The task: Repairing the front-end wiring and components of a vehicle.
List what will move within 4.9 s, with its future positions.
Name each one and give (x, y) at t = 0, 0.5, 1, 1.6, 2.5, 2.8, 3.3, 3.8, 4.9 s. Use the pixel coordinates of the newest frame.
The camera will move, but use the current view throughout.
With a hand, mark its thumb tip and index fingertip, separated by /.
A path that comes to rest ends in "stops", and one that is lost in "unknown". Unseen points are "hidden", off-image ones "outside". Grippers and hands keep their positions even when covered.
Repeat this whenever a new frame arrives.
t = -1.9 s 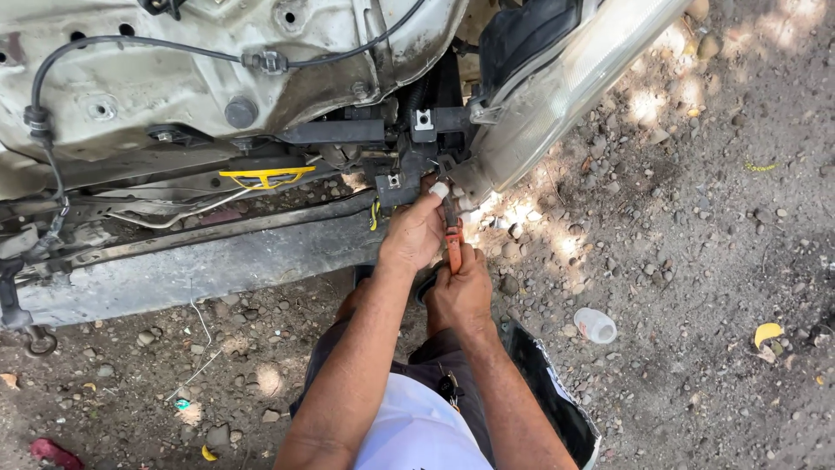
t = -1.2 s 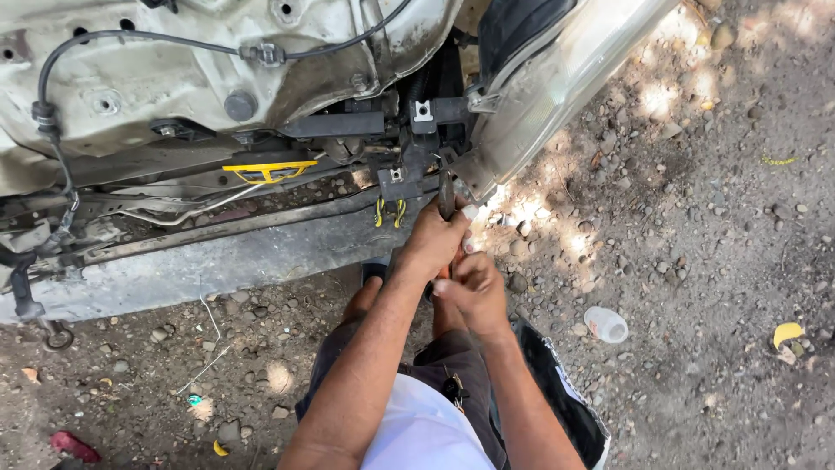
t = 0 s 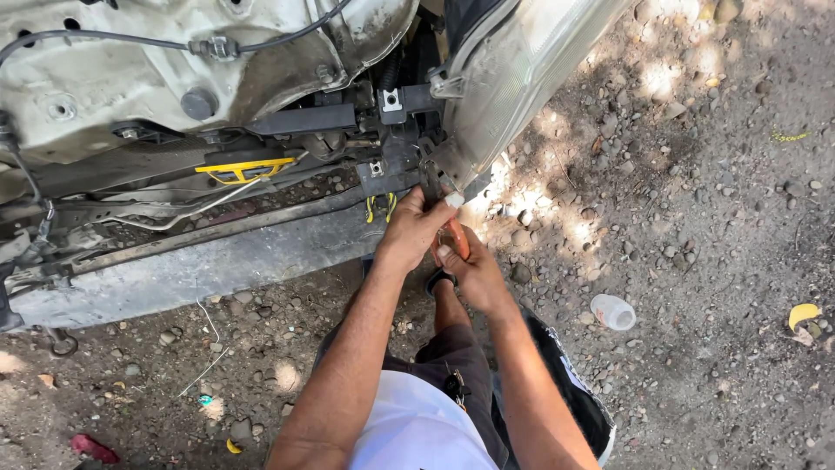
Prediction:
orange-handled pliers: (445, 218) (449, 212) (449, 212) (449, 211) (438, 200) (443, 197) (446, 220) (453, 215) (461, 197)
left hand: (455, 201)/(451, 196) (452, 199)/(452, 193) (453, 195)/(453, 190) (453, 198)/(454, 195) (467, 198)/(448, 184) (467, 193)/(458, 190) (464, 195)/(464, 193) (466, 208)/(467, 195) (490, 196)/(484, 198)
right hand: (441, 247)/(441, 228) (451, 243)/(446, 230) (449, 245)/(441, 236) (445, 245)/(435, 241) (426, 241)/(444, 232) (425, 243)/(448, 234) (456, 271)/(433, 257) (442, 260)/(441, 257) (451, 249)/(462, 237)

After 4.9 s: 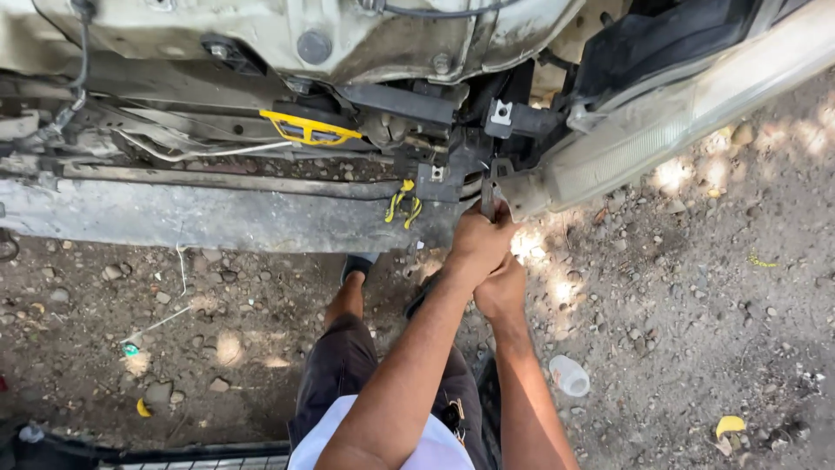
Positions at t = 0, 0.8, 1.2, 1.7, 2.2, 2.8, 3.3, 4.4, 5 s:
orange-handled pliers: (488, 209) (484, 212) (486, 223) (486, 231) (492, 224) (489, 196) (485, 216) (491, 219) (495, 222)
left hand: (519, 217)/(510, 216) (507, 214)/(509, 211) (512, 223)/(507, 218) (504, 217)/(502, 211) (509, 213)/(509, 204) (506, 206)/(504, 199) (512, 207)/(508, 218) (511, 210)/(507, 194) (514, 212)/(506, 196)
right hand: (463, 258)/(475, 249) (463, 281)/(462, 272) (459, 273)/(465, 273) (467, 257)/(473, 252) (461, 271)/(462, 264) (459, 253)/(472, 236) (457, 272)/(456, 247) (479, 257)/(467, 252) (472, 255)/(470, 256)

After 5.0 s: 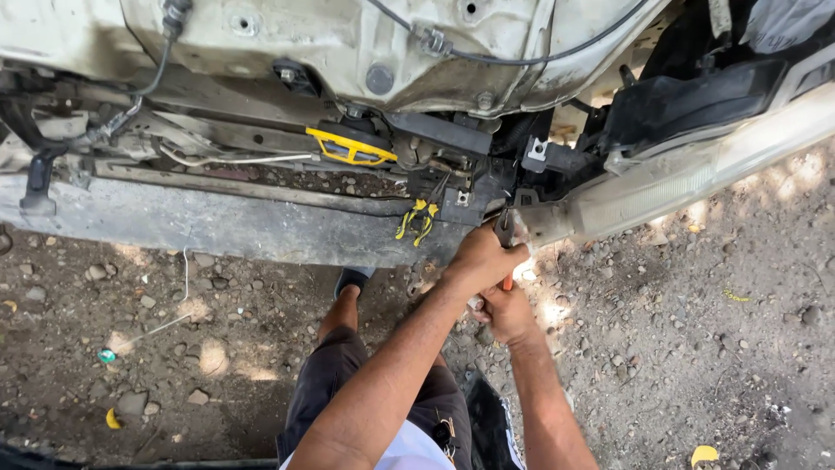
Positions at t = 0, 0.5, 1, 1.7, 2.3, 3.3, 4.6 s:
orange-handled pliers: (505, 252) (490, 266) (484, 303) (493, 295) (484, 304) (471, 263) (461, 261)
left hand: (526, 244)/(517, 229) (515, 271)/(519, 263) (476, 217)/(499, 209) (472, 244)/(463, 210) (485, 309)/(468, 272) (481, 252)/(470, 246) (459, 246)/(460, 241)
right hand: (481, 282)/(479, 283) (469, 274)/(464, 283) (469, 320)/(458, 326) (487, 317)/(479, 312) (495, 363)/(474, 309) (489, 291)/(457, 270) (408, 293)/(494, 262)

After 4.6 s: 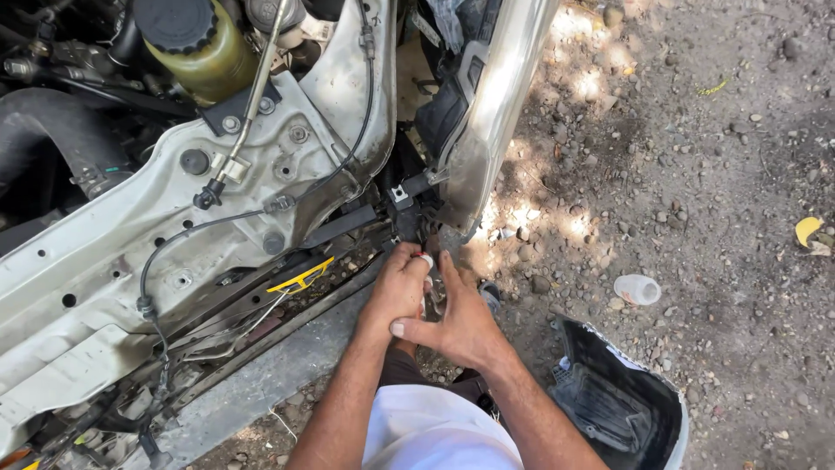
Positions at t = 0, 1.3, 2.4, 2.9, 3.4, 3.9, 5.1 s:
orange-handled pliers: (429, 272) (422, 266) (424, 275) (425, 275) (447, 305) (467, 281) (443, 299)
left hand: (423, 261)/(425, 254) (423, 262)/(424, 257) (423, 261)/(424, 252) (424, 263)/(422, 257) (449, 296)/(446, 296) (400, 256)/(404, 230) (393, 264)/(391, 242)
right hand: (396, 330)/(452, 254) (404, 333)/(449, 254) (398, 341)/(447, 261) (410, 339)/(441, 257) (430, 338)/(443, 287) (454, 262)/(454, 265) (437, 320)/(438, 297)

